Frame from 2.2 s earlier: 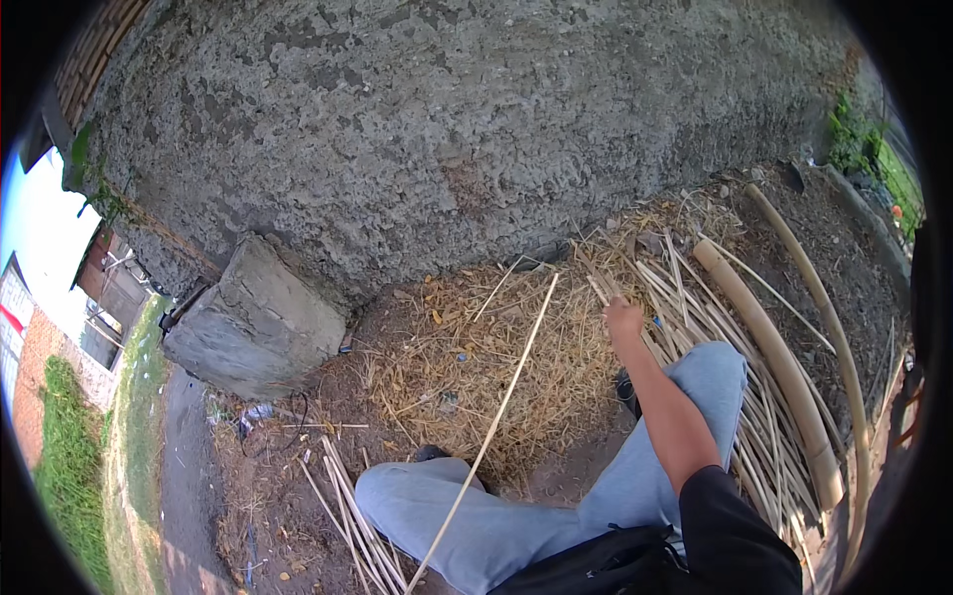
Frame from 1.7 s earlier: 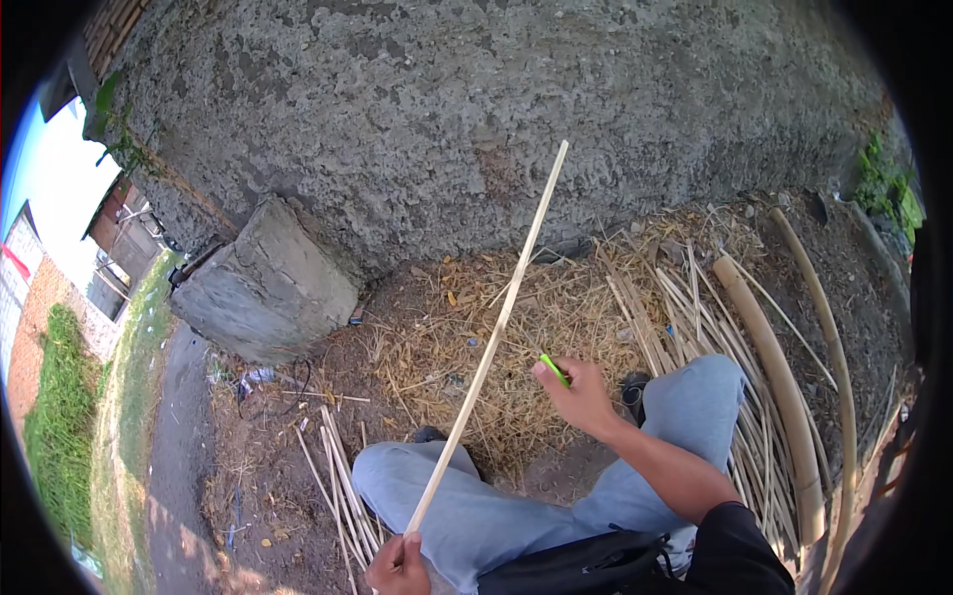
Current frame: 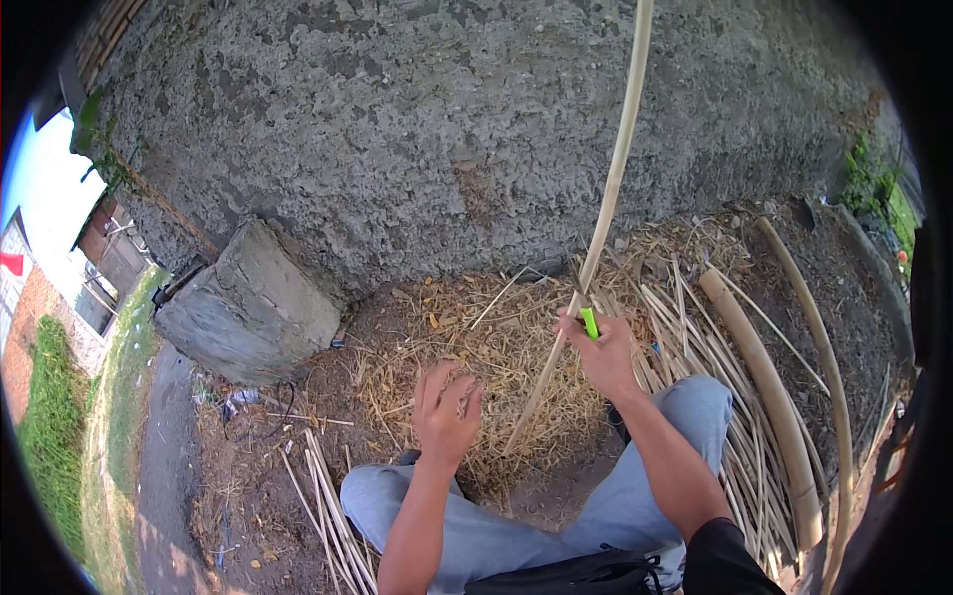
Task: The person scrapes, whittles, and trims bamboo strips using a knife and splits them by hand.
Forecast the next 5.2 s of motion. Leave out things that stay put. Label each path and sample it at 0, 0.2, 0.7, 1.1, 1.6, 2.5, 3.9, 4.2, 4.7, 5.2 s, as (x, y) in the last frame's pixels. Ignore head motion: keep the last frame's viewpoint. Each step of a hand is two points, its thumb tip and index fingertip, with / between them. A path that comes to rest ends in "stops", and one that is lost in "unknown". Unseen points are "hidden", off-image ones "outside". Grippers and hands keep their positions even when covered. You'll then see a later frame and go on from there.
green-handled knife: (587, 314) (541, 339) (501, 372) (564, 322) (504, 388) (474, 418) (466, 444) (470, 426) (479, 416) (541, 324)
pale flat bamboo strip: (602, 231) (498, 221) (425, 274) (381, 402) (442, 409) (458, 435) (450, 434) (456, 438) (459, 438) (471, 456)
left hand: (471, 386)/(467, 378) (518, 422)/(534, 410) (518, 429)/(519, 418) (444, 384)/(450, 379) (417, 444)/(416, 448) (442, 482)/(443, 484) (431, 503)/(438, 511) (433, 509)/(437, 512) (434, 520)/(435, 519) (424, 551)/(428, 552)
right hand: (577, 310)/(570, 311) (526, 353)/(521, 349) (501, 390)/(500, 388) (568, 330)/(562, 343) (524, 405)/(525, 390) (492, 432)/(500, 420) (488, 457)/(491, 436) (495, 430)/(502, 417) (496, 429)/(502, 414) (537, 353)/(546, 349)

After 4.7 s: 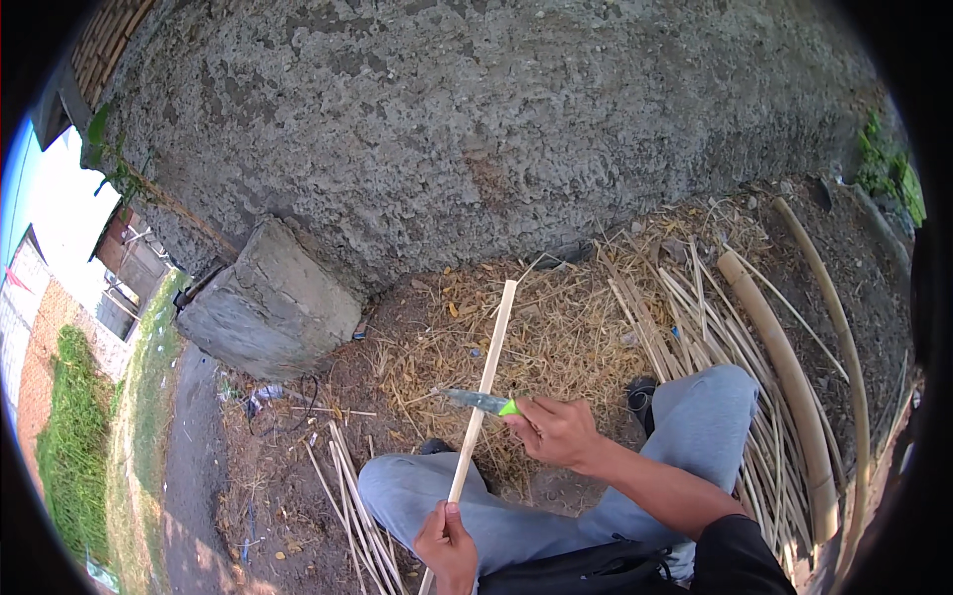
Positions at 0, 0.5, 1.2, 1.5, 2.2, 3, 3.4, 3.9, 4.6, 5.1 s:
green-handled knife: (493, 403) (554, 310) (496, 412) (486, 438) (479, 434) (498, 382) (481, 427) (509, 356) (503, 392) (489, 422)
pale flat bamboo strip: (475, 425) (486, 443) (475, 437) (478, 421) (473, 427) (470, 433) (469, 419) (480, 443) (473, 447) (486, 430)
left hand: (450, 507)/(452, 506) (440, 537)/(444, 539) (445, 517)/(445, 518) (469, 508)/(466, 510) (464, 511)/(467, 506) (468, 518)/(474, 513) (463, 514)/(468, 510) (470, 531)/(466, 521) (454, 527)/(461, 528) (474, 495)/(483, 498)
right hand: (510, 416)/(516, 402) (550, 340)/(559, 336) (517, 424)/(520, 410) (508, 449)/(511, 433) (498, 449)/(506, 434) (511, 398)/(522, 390) (498, 441)/(507, 426) (525, 371)/(529, 365) (519, 405)/(522, 394) (505, 437)/(515, 424)

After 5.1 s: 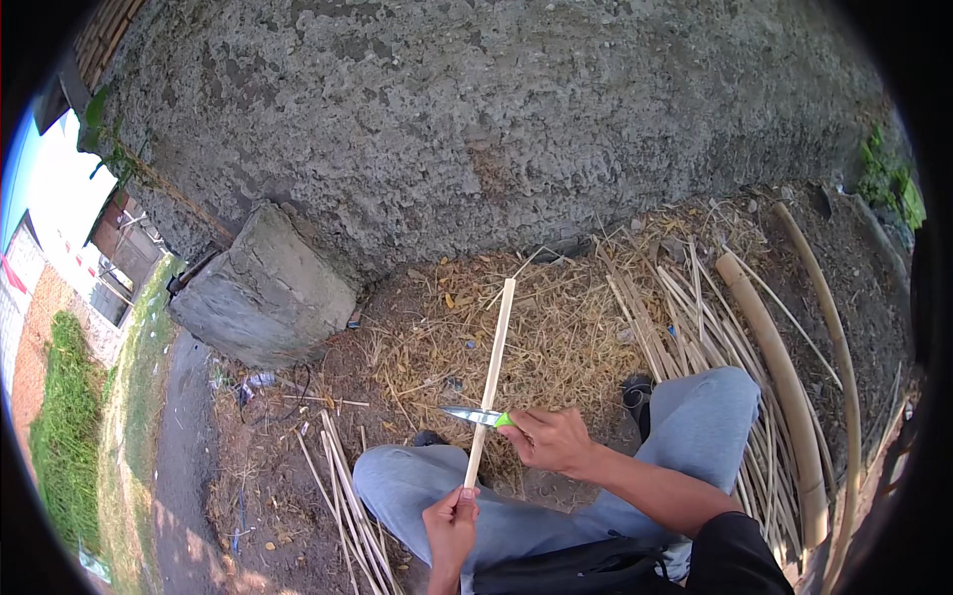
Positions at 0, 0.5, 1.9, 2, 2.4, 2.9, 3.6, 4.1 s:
green-handled knife: (487, 418) (484, 414) (488, 420) (483, 429) (519, 352) (486, 429) (485, 397) (478, 407)
pale flat bamboo strip: (482, 425) (478, 429) (477, 438) (475, 442) (484, 438) (472, 446) (475, 432) (467, 437)
left hand: (469, 491)/(478, 495) (467, 497)/(477, 503) (455, 519)/(463, 529) (453, 518)/(462, 526) (460, 522)/(468, 530) (449, 527)/(456, 534) (457, 520)/(466, 531) (456, 526)/(465, 542)
right hand: (503, 433)/(513, 420) (503, 434)/(512, 423) (507, 428)/(516, 418) (503, 440)/(511, 427) (533, 371)/(541, 374) (506, 437)/(512, 423) (500, 424)/(510, 409) (497, 426)/(507, 414)

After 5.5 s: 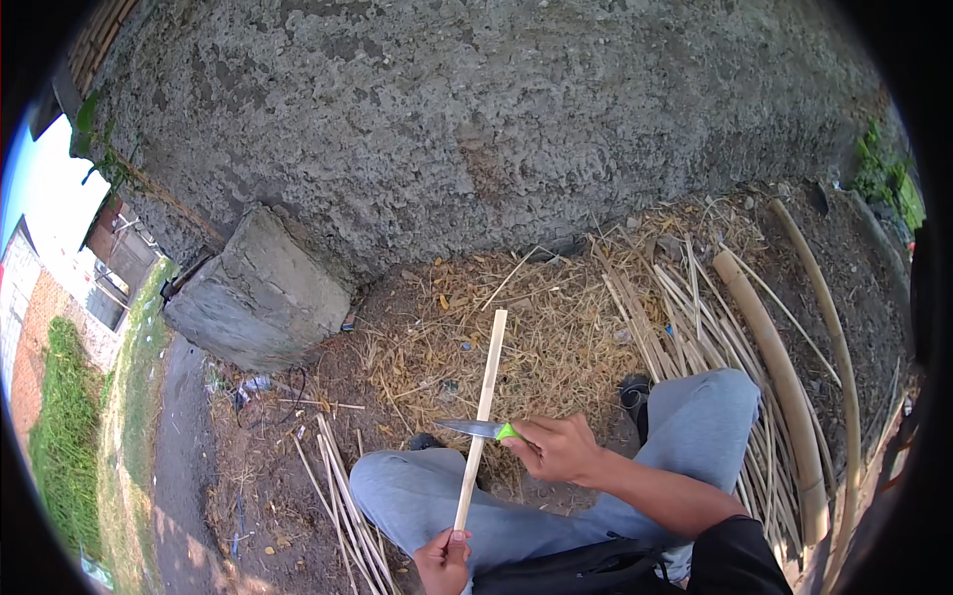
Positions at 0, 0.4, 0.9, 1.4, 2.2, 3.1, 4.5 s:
green-handled knife: (488, 430) (495, 390) (494, 393) (525, 342) (497, 410) (487, 421) (476, 442)
right hand: (511, 435)/(517, 420) (509, 411)/(517, 397) (513, 409)/(523, 399) (522, 378)/(528, 373) (518, 425)/(526, 411) (509, 438)/(515, 420) (498, 456)/(506, 438)

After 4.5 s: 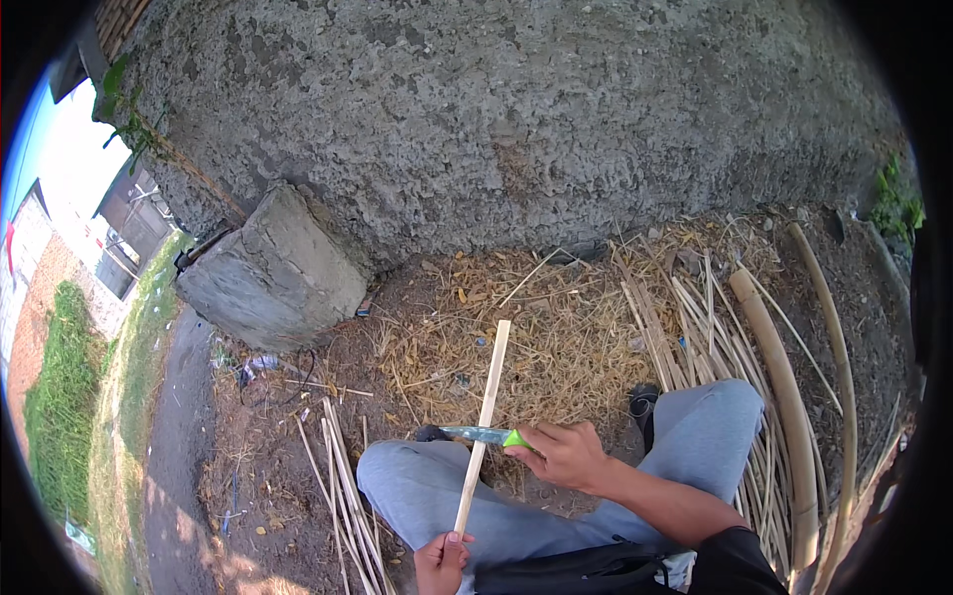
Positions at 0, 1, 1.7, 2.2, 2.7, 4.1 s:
green-handled knife: (493, 436) (510, 393) (533, 363) (554, 354) (572, 337) hidden
left hand: (456, 536)/(469, 543) (465, 537)/(471, 549) (461, 545)/(468, 560) (446, 548)/(453, 563) (441, 535)/(450, 551) (413, 545)/(412, 536)
right hand: (514, 451)/(523, 434) (523, 415)/(535, 408) (541, 385)/(551, 380) (561, 366)/(568, 370) (581, 353)/(579, 364) (710, 498)/(715, 502)

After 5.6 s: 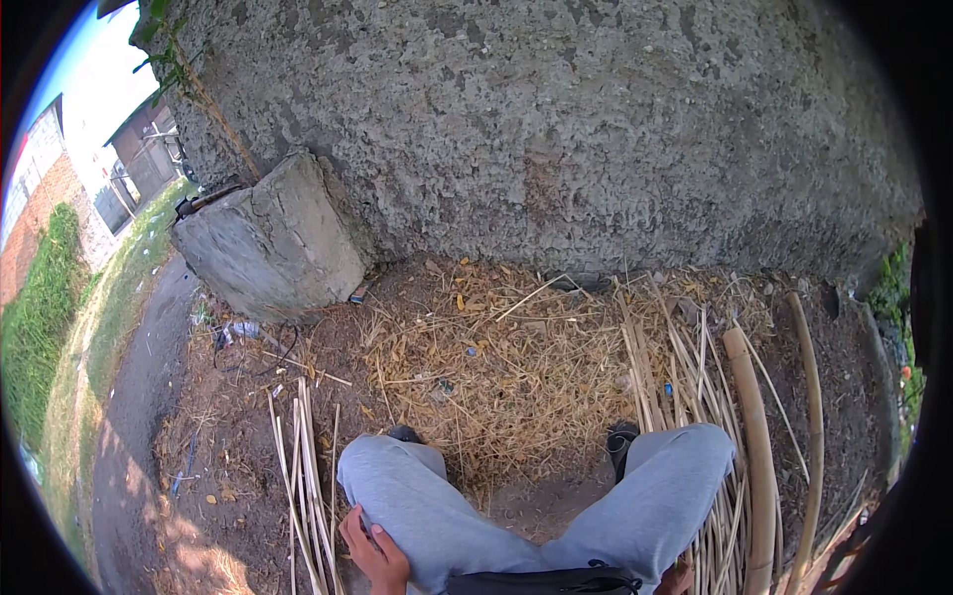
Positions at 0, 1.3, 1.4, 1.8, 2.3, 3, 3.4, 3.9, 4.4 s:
green-handled knife: hidden hidden (765, 575) (757, 480) (701, 414) (667, 350) (692, 355) (682, 362) (673, 347)
tan flat bamboo strip: hidden (798, 422) (764, 383) (601, 389) (527, 412) (503, 336) (512, 332) (521, 348) (543, 308)
left hand: (376, 528)/(358, 509) (372, 504)/(351, 488) (376, 489)/(354, 470) (440, 469)/(389, 426) (375, 418)/(372, 409) (363, 342)/(348, 322) (243, 327)/(238, 314) (248, 341)/(262, 344) (235, 363)/(227, 362)
right hand: (669, 559)/(676, 557) outside (766, 571)/(773, 573) (766, 455)/(795, 437) (705, 396)/(722, 378) (681, 342)/(680, 337) (700, 347)/(705, 346) (695, 353)/(697, 354) (684, 353)/(686, 349)

